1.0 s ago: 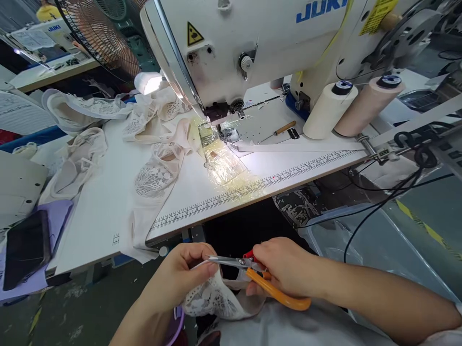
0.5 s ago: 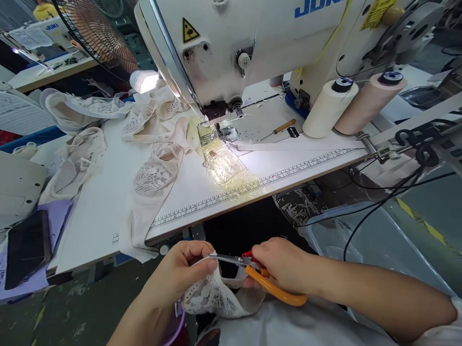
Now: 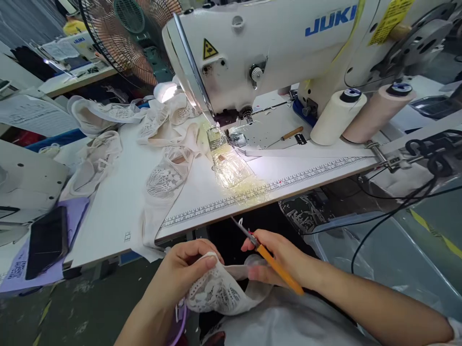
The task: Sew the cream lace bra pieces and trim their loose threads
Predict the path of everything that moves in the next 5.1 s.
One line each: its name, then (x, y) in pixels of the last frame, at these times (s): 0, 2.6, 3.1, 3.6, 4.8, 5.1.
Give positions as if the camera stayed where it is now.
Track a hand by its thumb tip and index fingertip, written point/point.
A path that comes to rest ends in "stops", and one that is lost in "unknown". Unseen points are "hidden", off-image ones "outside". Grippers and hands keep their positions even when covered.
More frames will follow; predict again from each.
orange and red handled scissors: (266, 254) (297, 207) (267, 162) (268, 200) (261, 187) (261, 187)
cream lace bra piece: (222, 289) (157, 265) (170, 165) (191, 191) (192, 184) (192, 184)
left hand: (217, 257)/(216, 268) (72, 250)/(71, 245) (95, 209)/(104, 210) (168, 242)/(174, 233) (191, 207)/(196, 209) (189, 210)/(200, 208)
right hand: (247, 278)/(249, 256) (277, 215)/(281, 212) (268, 158)/(270, 162) (276, 193)/(269, 192) (271, 186)/(269, 188) (271, 186)/(268, 188)

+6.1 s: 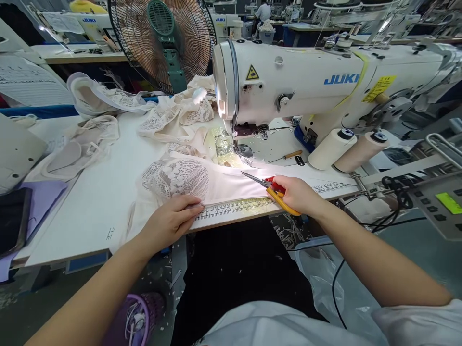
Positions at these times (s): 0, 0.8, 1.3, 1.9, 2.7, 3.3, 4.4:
orange and red handled scissors: (273, 189) (264, 178) (260, 176) (260, 177) (261, 180) (223, 215) (210, 235)
cream lace bra piece: (199, 183) (200, 177) (204, 176) (205, 175) (199, 177) (191, 184) (187, 186)
left hand: (195, 215)/(205, 211) (197, 213)/(209, 207) (195, 210)/(216, 204) (196, 211)/(217, 204) (195, 212)/(207, 208) (190, 222)/(201, 215) (180, 227)/(193, 218)
right hand: (270, 195)/(276, 195) (269, 189)/(271, 184) (270, 184)/(270, 180) (272, 185)/(273, 182) (267, 188)/(271, 186) (228, 215)/(229, 214) (214, 233)/(208, 228)

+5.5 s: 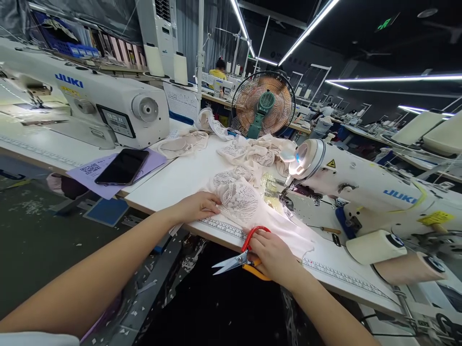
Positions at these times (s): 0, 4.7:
orange and red handled scissors: (247, 257) (267, 289)
cream lace bra piece: (249, 204) (250, 215)
right hand: (249, 256)/(243, 246) (268, 300)/(276, 300)

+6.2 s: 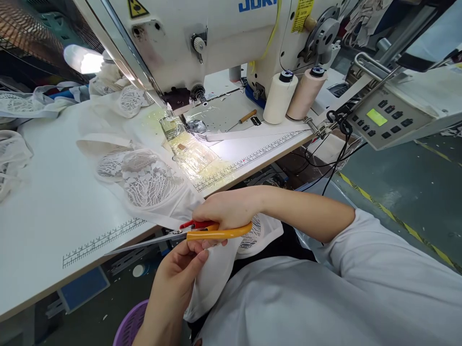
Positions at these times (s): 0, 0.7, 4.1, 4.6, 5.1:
orange and red handled scissors: (193, 233) (192, 240) (244, 244) (249, 239) (257, 243)
cream lace bra piece: (211, 274) (213, 272) (204, 272) (207, 280) (209, 285)
left hand: (210, 248)/(202, 256) (210, 247)/(211, 243) (181, 280)/(194, 266) unknown
right hand: (213, 246)/(212, 237) (209, 239)/(210, 236) (251, 251)/(248, 245) (262, 241)/(253, 239) (267, 244)/(259, 242)

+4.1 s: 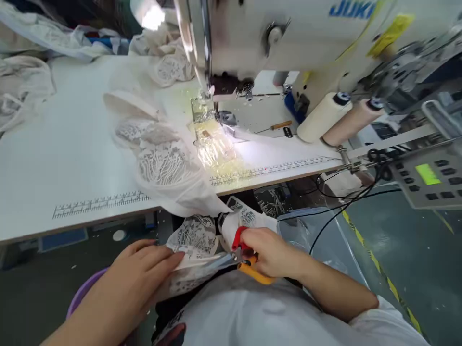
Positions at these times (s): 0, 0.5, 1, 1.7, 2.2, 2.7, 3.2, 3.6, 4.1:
orange and red handled scissors: (241, 256) (248, 252) (256, 259) (253, 255) (277, 233) (262, 225) (260, 227) (258, 250) (255, 248)
cream lace bra piece: (193, 272) (195, 282) (196, 289) (195, 267) (235, 263) (243, 264) (236, 271) (224, 270) (218, 270)
right hand: (245, 264)/(245, 258) (261, 258)/(253, 254) (266, 264)/(260, 261) (255, 262)/(257, 260) (252, 248)/(259, 239) (235, 248)/(244, 233) (239, 256)/(246, 234) (258, 290)/(266, 255) (246, 283)/(266, 251)

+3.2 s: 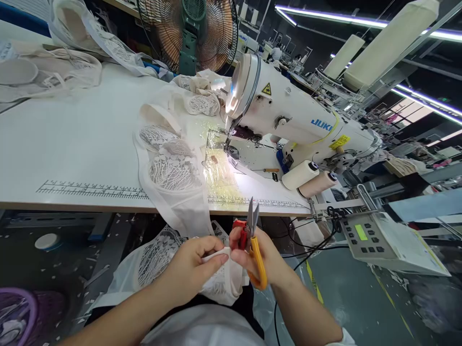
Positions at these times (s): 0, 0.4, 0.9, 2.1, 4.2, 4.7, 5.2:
orange and red handled scissors: (252, 241) (242, 267) (239, 266) (215, 267) (252, 253) (254, 258) (238, 262)
cream lace bra piece: (224, 279) (209, 279) (202, 280) (175, 268) (169, 260) (151, 255) (176, 268)
left hand: (229, 253)/(219, 268) (222, 247)/(210, 259) (216, 249)/(206, 257) (179, 237)/(168, 240) (151, 222)/(141, 224) (97, 249)/(77, 254) unknown
right hand: (233, 261)/(237, 247) (240, 300)/(245, 277) (229, 295)/(246, 274) (210, 278)/(212, 266) (239, 249)/(241, 249) (237, 257)/(240, 254) (229, 264)/(232, 259)

